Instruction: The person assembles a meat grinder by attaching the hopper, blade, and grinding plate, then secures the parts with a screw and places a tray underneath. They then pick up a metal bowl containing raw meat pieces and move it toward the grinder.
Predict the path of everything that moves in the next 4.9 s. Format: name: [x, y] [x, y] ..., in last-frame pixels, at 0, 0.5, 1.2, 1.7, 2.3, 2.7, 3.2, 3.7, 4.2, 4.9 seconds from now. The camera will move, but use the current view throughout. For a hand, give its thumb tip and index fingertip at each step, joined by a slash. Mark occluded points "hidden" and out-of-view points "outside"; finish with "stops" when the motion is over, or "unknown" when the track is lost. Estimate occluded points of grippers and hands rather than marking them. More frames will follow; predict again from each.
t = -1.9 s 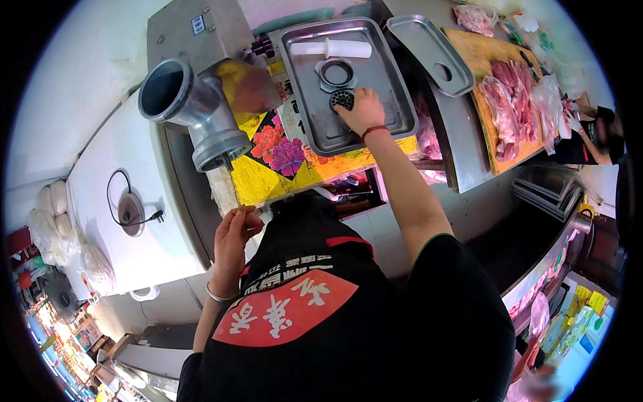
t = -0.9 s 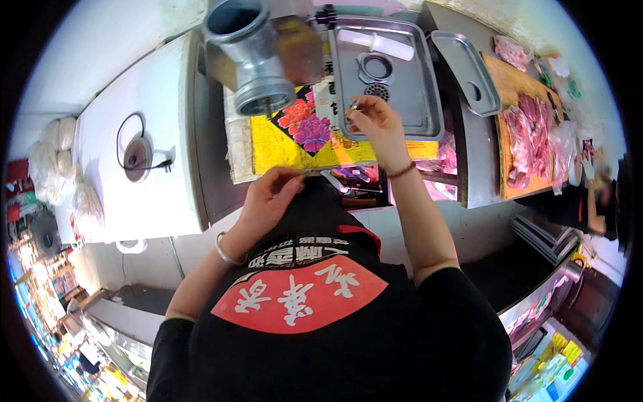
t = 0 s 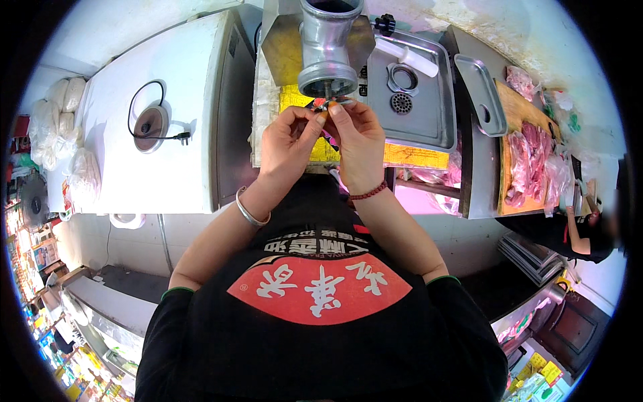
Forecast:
cross-shaped grinder blade: [325, 105] [328, 99] [324, 92] [328, 87] [328, 87] [328, 87] [328, 87] [328, 87] hidden hidden
round perforated grinding plate: [401, 104] [401, 104] [401, 104] [401, 104] [396, 103] [373, 120] [331, 104] [330, 98] [328, 89] [327, 88]
left hand: [318, 120]/[317, 118] [314, 100]/[329, 103] [307, 109]/[318, 97] [291, 129]/[300, 114] [300, 162]/[307, 157] [317, 157]/[326, 153] [316, 123]/[317, 113] [309, 112]/[310, 103] [302, 100]/[293, 95] [304, 98]/[292, 90]
right hand: [339, 106]/[341, 103] [340, 106]/[335, 105] [334, 88]/[327, 99] [376, 118]/[371, 119] [389, 104]/[404, 103] [378, 124]/[372, 108] [318, 125]/[350, 87] [343, 113]/[359, 95] [343, 100]/[363, 88] [342, 98]/[359, 88]

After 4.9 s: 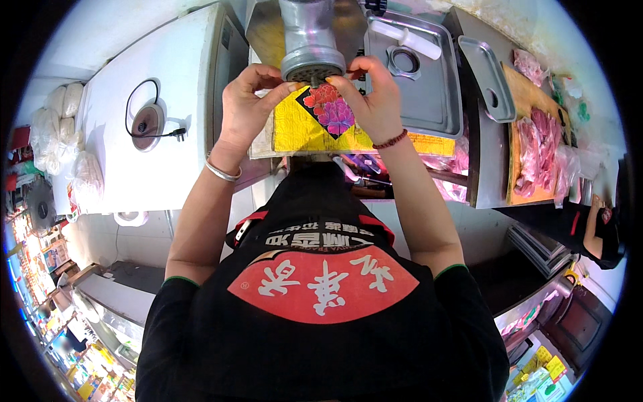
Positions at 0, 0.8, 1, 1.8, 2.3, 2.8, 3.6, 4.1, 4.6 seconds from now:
metal locking ring: [403, 62] [403, 62] [403, 62] [397, 60] [408, 73] [352, 162] [320, 86] [313, 80] [315, 82]
left hand: [292, 87]/[280, 79] [291, 78]/[275, 61] [287, 79]/[272, 62] [277, 82]/[256, 55] [243, 81]/[237, 62] [311, 143]/[353, 158] [284, 71]/[314, 77] [275, 59]/[304, 71] [273, 85]/[306, 85]
right hand: [331, 84]/[350, 73] [316, 89]/[340, 80] [328, 86]/[339, 84] [391, 72]/[391, 69] [409, 72]/[405, 75] [377, 161]/[367, 161] [351, 92]/[356, 74] [340, 80]/[333, 76] [344, 75]/[333, 76]

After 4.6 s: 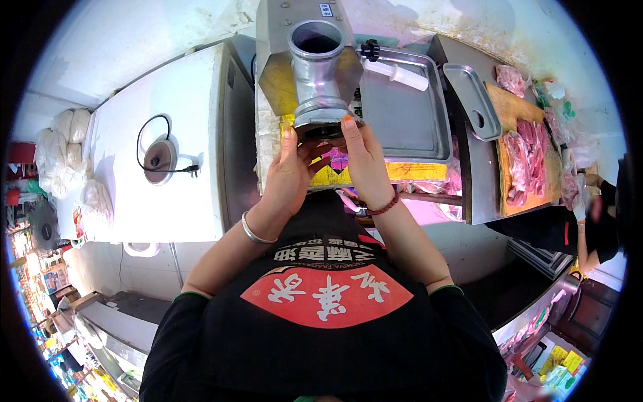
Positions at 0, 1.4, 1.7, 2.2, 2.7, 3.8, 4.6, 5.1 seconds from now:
left hand: [287, 129]/[314, 128] [298, 133]/[320, 132] [299, 131]/[318, 128] [287, 155]/[285, 129] [331, 190]/[308, 126] [280, 185]/[305, 158] [294, 192]/[315, 182] [303, 253]/[342, 221]
right hand: [349, 120]/[337, 119] [338, 117]/[353, 109] [319, 129]/[357, 101] [357, 119]/[332, 109] [342, 132]/[315, 127] [337, 166]/[339, 159] [328, 188]/[332, 184] [340, 180]/[346, 179]

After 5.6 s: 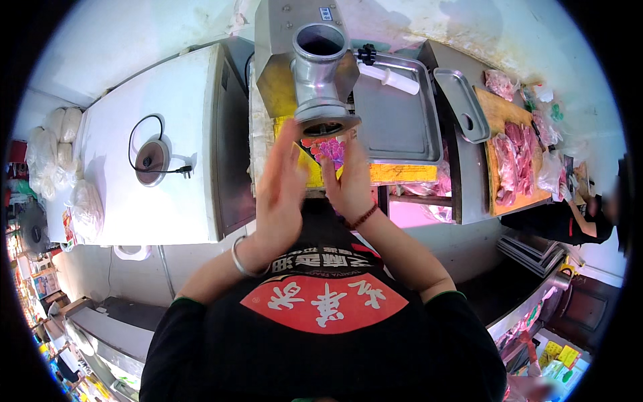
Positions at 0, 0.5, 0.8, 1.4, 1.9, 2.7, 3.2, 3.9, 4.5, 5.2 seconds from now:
metal locking ring: [325, 126] [326, 112] [359, 130] [297, 115] [300, 97] [262, 63] [267, 76] [304, 100] [321, 116] hidden
left hand: [305, 182]/[309, 151] [268, 143]/[293, 129] [301, 161]/[309, 132] [265, 102]/[291, 113] [291, 76]/[304, 85] [288, 71]/[248, 36] [277, 53]/[278, 61] [323, 102]/[296, 78] [265, 107]/[304, 115] [449, 262]/[438, 256]
right hand: [320, 166]/[329, 147] [293, 158]/[289, 126] [308, 152]/[347, 114] [331, 191]/[334, 179] [350, 255]/[347, 249] [412, 270]/[408, 267] [407, 273]/[401, 271] [398, 267]/[393, 264] [376, 236]/[371, 237] [386, 262]/[382, 258]

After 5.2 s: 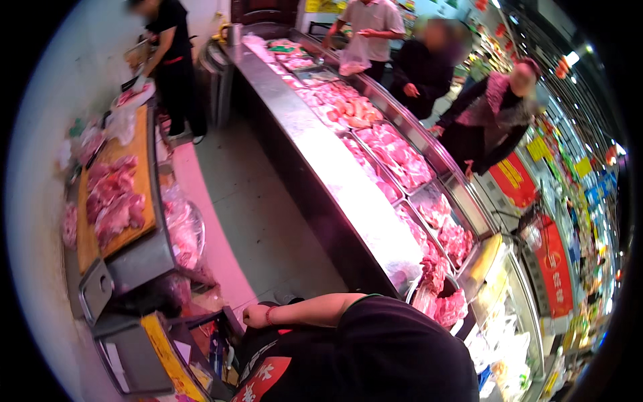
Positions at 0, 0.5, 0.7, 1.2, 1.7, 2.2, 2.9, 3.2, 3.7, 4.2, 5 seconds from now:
left hand: [186, 322]/[195, 315] [184, 310]/[194, 305] [181, 319]/[190, 313] [168, 345]/[176, 335] outside outside outside outside outside outside outside
right hand: [243, 322]/[243, 322] [240, 318]/[241, 319] [237, 320]/[238, 321] [234, 329]/[235, 328] [240, 334]/[244, 333] outside outside outside outside outside outside

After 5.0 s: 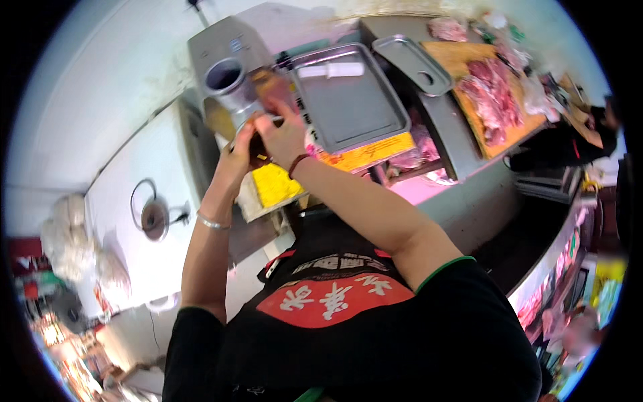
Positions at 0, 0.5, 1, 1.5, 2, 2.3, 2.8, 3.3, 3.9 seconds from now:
left hand: [243, 124]/[261, 134] [250, 123]/[262, 138] [249, 122]/[262, 140] [249, 122]/[256, 139] [246, 120]/[256, 145] [251, 117]/[258, 142] [253, 119]/[255, 143] [227, 209]/[220, 202] [269, 244]/[270, 241]
right hand: [252, 119]/[269, 102] [260, 114]/[266, 104] [259, 115]/[261, 118] [259, 115]/[259, 113] [256, 118]/[258, 114] [256, 117]/[258, 112] [259, 116]/[255, 114] [405, 93]/[398, 97] [423, 86]/[418, 83]

